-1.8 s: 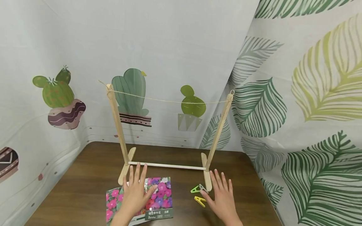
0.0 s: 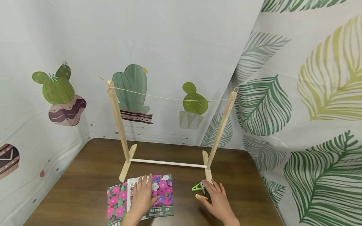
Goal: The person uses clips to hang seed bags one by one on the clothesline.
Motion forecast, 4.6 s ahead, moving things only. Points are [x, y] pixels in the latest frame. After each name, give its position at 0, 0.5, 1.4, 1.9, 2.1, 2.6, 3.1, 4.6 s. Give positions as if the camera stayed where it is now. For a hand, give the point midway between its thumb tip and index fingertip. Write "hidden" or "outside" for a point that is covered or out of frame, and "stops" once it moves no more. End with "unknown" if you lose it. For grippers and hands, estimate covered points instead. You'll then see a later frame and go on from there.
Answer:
left hand: [155, 187] [156, 190] [156, 195] [156, 195] [156, 195] [154, 194] [154, 195] [155, 188]
right hand: [201, 189] [201, 192] [203, 199] [204, 203] [205, 203] [205, 204] [205, 204] [205, 196]

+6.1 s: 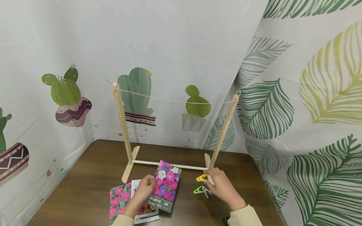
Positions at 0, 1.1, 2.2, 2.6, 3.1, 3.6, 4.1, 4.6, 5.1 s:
pink and purple petunia seed bag: [165, 186] [157, 168] [150, 153] [146, 148] [144, 139] [144, 131] [141, 124] [137, 119] [135, 117]
yellow clip: [202, 178] [203, 162] [194, 148] [190, 144] [184, 133] [175, 120] [167, 104] [158, 90] [139, 86]
left hand: [156, 183] [145, 167] [138, 151] [134, 145] [132, 138] [130, 131] [128, 124] [122, 120] [120, 118]
right hand: [205, 179] [206, 163] [196, 148] [193, 143] [187, 132] [177, 120] [170, 103] [160, 89] [141, 85]

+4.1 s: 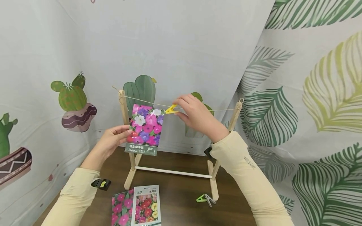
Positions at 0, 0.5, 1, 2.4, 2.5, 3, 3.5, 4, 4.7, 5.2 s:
pink and purple petunia seed bag: [145, 129] [141, 124] [139, 122] [139, 122] [139, 122] [140, 122] [140, 122] [139, 121] [141, 121] [143, 122]
yellow clip: [171, 110] [162, 96] [145, 92] [143, 98] [143, 98] [143, 98] [142, 101] stops
left hand: [132, 129] [126, 125] [125, 123] [126, 123] stops
right hand: [175, 109] [164, 95] [147, 91] [144, 96] [144, 96] [144, 96] [143, 98] stops

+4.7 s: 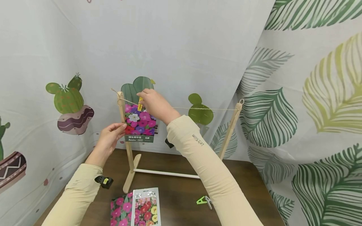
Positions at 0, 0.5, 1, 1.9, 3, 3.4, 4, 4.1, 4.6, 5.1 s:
left hand: [126, 125] [126, 125] [125, 127] [126, 135] [133, 158] [135, 165] [137, 178] [137, 181] [137, 190] [139, 202]
right hand: [138, 99] [139, 101] [143, 104] [157, 120] [187, 142] [195, 149] [205, 162] [208, 166] [214, 177] [214, 191]

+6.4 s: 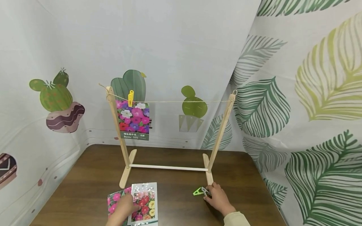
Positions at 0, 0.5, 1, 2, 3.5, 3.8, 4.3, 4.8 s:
white seed bag with red and yellow flowers: [143, 205] [143, 205] [144, 205] [140, 200] [143, 192] [144, 184] [146, 174] [146, 167]
gray clip: [205, 191] [206, 192] [204, 192] [204, 187] [203, 177] [203, 172] [199, 166] [196, 160]
left hand: [136, 207] [134, 205] [133, 203] [132, 193] [133, 185] [133, 179] [134, 170] [135, 164]
right hand: [206, 196] [207, 198] [207, 196] [207, 188] [207, 176] [207, 172] [203, 165] [199, 158]

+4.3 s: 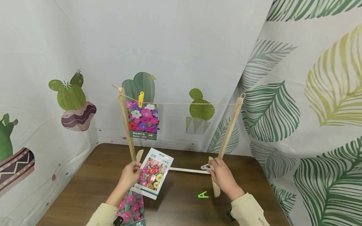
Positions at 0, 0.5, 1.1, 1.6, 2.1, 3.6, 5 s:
white seed bag with red and yellow flowers: [153, 173] [154, 166] [156, 162] [159, 158] [161, 152] [168, 139] [172, 129]
gray clip: [206, 168] [203, 161] [200, 154] [199, 149] [198, 143] [191, 123] [187, 110]
left hand: [141, 169] [142, 163] [144, 158] [147, 155] [149, 150] [154, 138] [159, 128]
right hand: [209, 167] [206, 160] [204, 153] [202, 150] [202, 143] [197, 124] [193, 109]

